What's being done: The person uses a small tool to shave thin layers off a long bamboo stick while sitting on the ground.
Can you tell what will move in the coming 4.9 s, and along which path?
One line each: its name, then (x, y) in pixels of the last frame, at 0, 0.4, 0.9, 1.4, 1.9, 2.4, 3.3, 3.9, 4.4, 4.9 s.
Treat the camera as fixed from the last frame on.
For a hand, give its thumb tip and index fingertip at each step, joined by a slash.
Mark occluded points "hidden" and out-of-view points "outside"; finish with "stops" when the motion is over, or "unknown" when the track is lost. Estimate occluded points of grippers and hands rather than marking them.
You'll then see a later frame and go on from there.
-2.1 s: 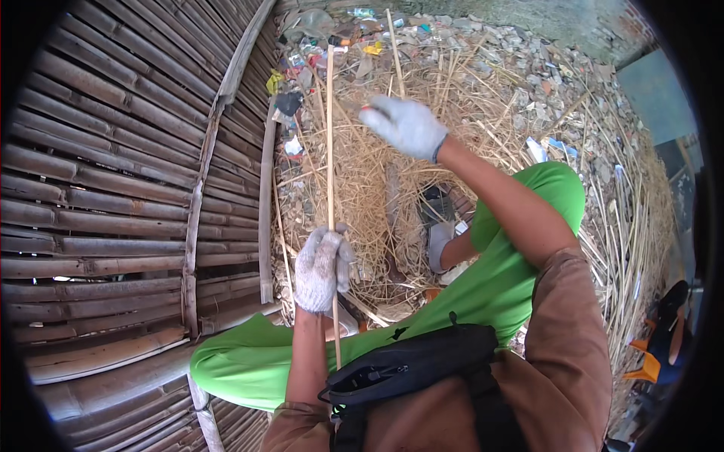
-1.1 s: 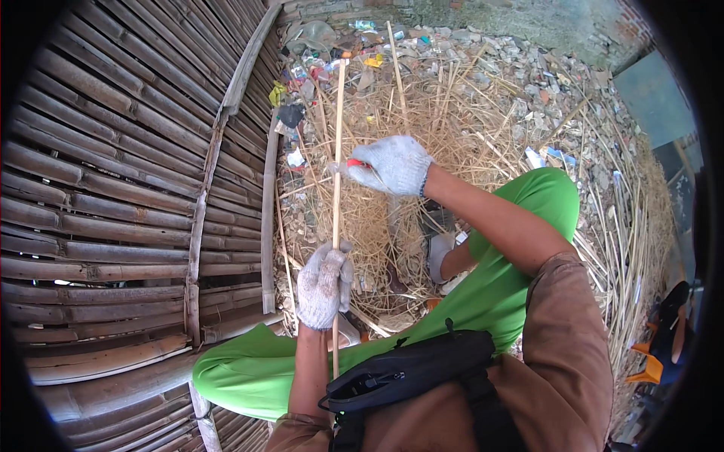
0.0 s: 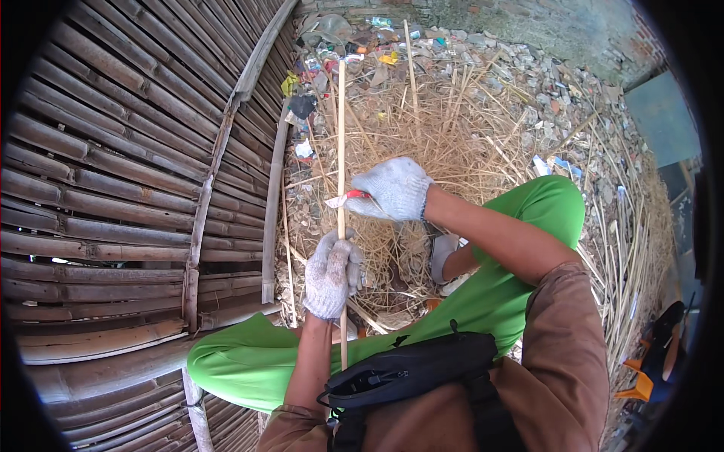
long thin bamboo stick: (342, 215) (344, 217) (342, 212) (350, 206) (357, 203) (348, 215) (344, 221) (328, 223) (328, 224) (346, 223)
small red utility knife: (354, 194) (356, 197) (357, 185) (360, 200) (404, 95) (375, 146) (356, 185) (342, 216) (341, 211) (364, 150)
left hand: (344, 244)/(351, 233) (345, 244)/(352, 237) (345, 245)/(353, 238) (353, 246)/(359, 237) (357, 252)/(366, 244) (351, 249)/(354, 235) (349, 246)/(351, 235) (331, 241)/(339, 233) (333, 241)/(342, 235) (346, 247)/(355, 240)
right hand: (350, 207)/(371, 197) (352, 207)/(372, 196) (350, 191)/(373, 183) (353, 210)/(377, 201) (391, 102)/(406, 106) (357, 156)/(369, 160) (344, 193)/(362, 191) (339, 226)/(360, 213) (342, 220)/(361, 209) (358, 164)/(380, 161)

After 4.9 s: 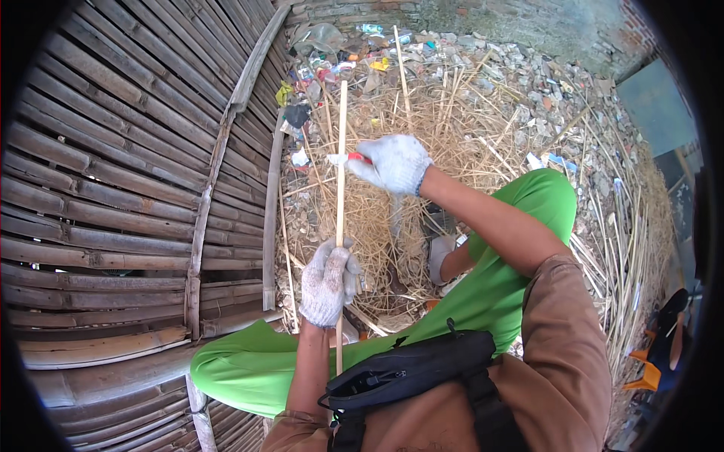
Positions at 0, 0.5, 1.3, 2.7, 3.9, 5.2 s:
long thin bamboo stick: (339, 227) (338, 224) (343, 226) (339, 225) (325, 227) (346, 219)
small red utility knife: (354, 156) (352, 162) (358, 158) (352, 178) (341, 227) (364, 131)
left hand: (340, 250)/(349, 244) (342, 251)/(349, 245) (348, 255)/(355, 245) (341, 251)/(353, 248) (332, 249)/(342, 244) (343, 256)/(361, 254)
right hand: (348, 169)/(370, 166) (348, 171)/(368, 166) (352, 165)/(375, 162) (344, 194)/(369, 187) (344, 235)/(357, 221) (354, 148)/(374, 144)

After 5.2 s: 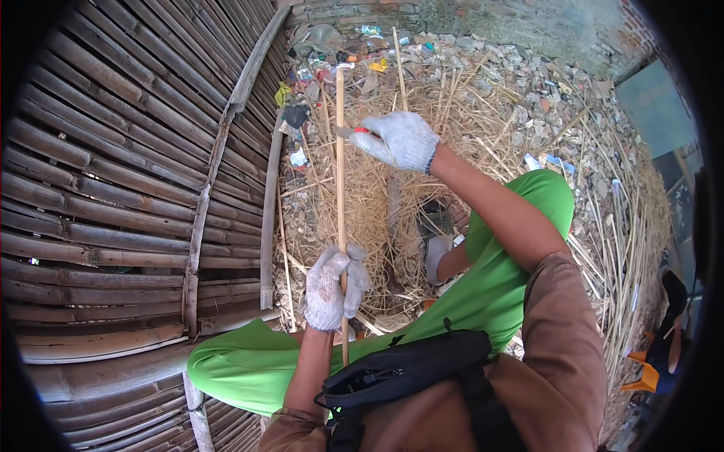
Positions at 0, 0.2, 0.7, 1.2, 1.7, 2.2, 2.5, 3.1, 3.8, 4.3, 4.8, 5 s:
small red utility knife: (361, 131) (347, 186) (358, 140) (358, 129) (373, 119) (353, 181) (351, 171) (384, 86) (343, 209) (378, 97) (346, 203) (347, 200)
left hand: (339, 254)/(357, 253) (338, 252)/(355, 253) (342, 254)/(358, 254) (346, 254)/(361, 254) (352, 258)/(365, 258) (344, 254)/(358, 254) (340, 254)/(355, 253) (352, 262)/(365, 259) (340, 252)/(351, 249) (357, 261)/(364, 259) (341, 253)/(348, 251) (340, 254)/(348, 252)
right hand: (350, 147)/(370, 143) (344, 196)/(364, 187) (353, 151)/(369, 145) (350, 137)/(370, 138) (360, 139)/(381, 137) (350, 194)/(368, 182) (348, 182)/(368, 172) (374, 93)/(390, 93) (340, 218)/(364, 208) (371, 106)/(391, 109) (342, 214)/(369, 205) (343, 215)/(368, 204)

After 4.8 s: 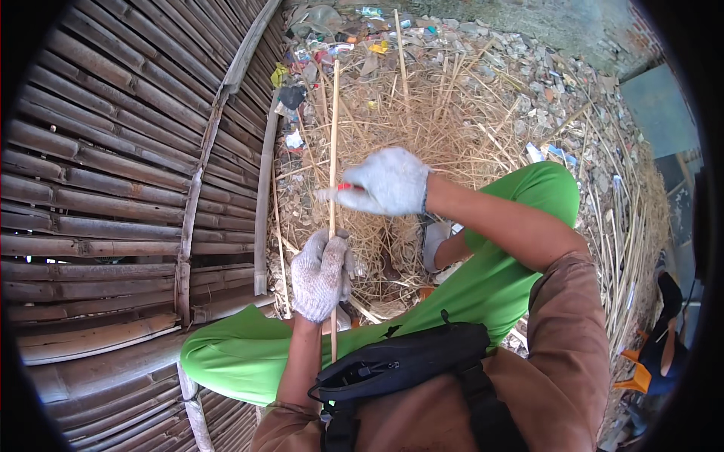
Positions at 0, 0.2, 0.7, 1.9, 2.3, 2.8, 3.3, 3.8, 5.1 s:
long thin bamboo stick: (331, 211) (332, 211) (339, 206) (329, 210) (350, 208) (328, 214) (338, 211) (340, 212) (347, 212)
small red utility knife: (344, 186) (345, 184) (364, 116) (344, 169) (381, 76) (344, 170) (357, 138) (364, 115) (379, 82)
left hand: (338, 239)/(345, 236) (337, 240)/(345, 237) (342, 244)/(352, 242) (337, 241)/(339, 237) (353, 253)/(351, 246) (336, 242)/(335, 240) (343, 246)/(340, 242) (346, 247)/(347, 239) (350, 254)/(349, 245)
right hand: (340, 198)/(367, 189) (340, 199)/(367, 187) (354, 127)/(374, 123) (342, 182)/(364, 171) (369, 86)/(388, 86) (337, 181)/(364, 177) (349, 148)/(375, 146) (351, 127)/(374, 128) (364, 91)/(388, 98)

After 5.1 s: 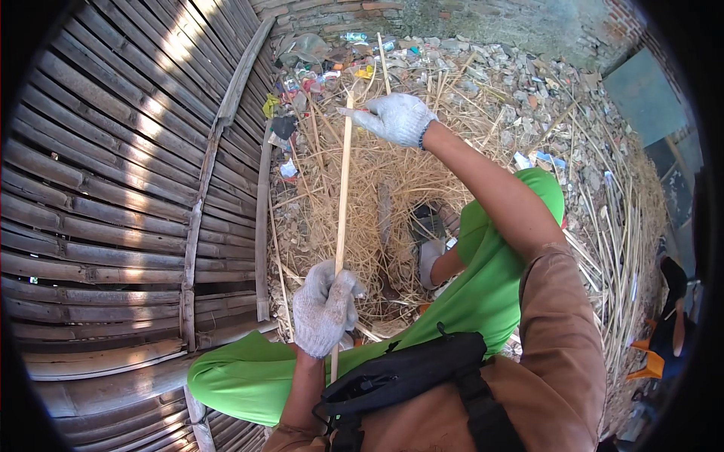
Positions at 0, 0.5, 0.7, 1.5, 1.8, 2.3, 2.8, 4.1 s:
long thin bamboo stick: (340, 236) (329, 244) (332, 242) (328, 239) (325, 242) (329, 242) (325, 244) (319, 245)
small red utility knife: (364, 111) (337, 201) (342, 183) (370, 122) (333, 179) (340, 184) (334, 222) (330, 246)
left hand: (346, 276)/(344, 268) (338, 271)/(333, 260) (340, 273)/(334, 260) (334, 270)/(329, 255) (326, 264)/(323, 252) (330, 267)/(328, 256) (327, 266)/(325, 256) (325, 266)/(320, 257)
right hand: (350, 120)/(374, 125) (329, 215)/(359, 207) (336, 194)/(361, 186) (356, 125)/(375, 129) (325, 188)/(343, 183) (335, 198)/(360, 192) (329, 237)/(356, 224) (328, 258)/(348, 245)

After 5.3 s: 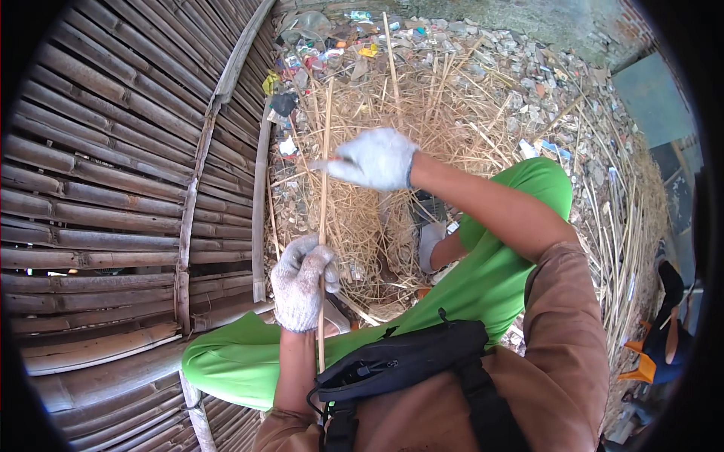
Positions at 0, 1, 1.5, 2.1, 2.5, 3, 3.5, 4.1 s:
long thin bamboo stick: (322, 225) (330, 221) (337, 224) (309, 219) (329, 182) (372, 194) (352, 217) (352, 218)
small red utility knife: (336, 160) (359, 100) (368, 77) (435, 16) (357, 13) (441, 36) (377, 194) (371, 211)
left hand: (322, 249)/(321, 243) (324, 249)/(331, 237) (330, 247)/(339, 235) (305, 225)/(328, 219) (323, 176)/(348, 171) (333, 307)/(336, 292) (340, 262)/(352, 261) (341, 256)/(351, 257)
right hand: (327, 170)/(356, 169) (372, 80)/(386, 88) (348, 85)/(360, 97) (425, 25)/(450, 13) (327, 28)/(339, 46) (417, 36)/(424, 60) (383, 198)/(375, 180) (379, 220)/(372, 202)

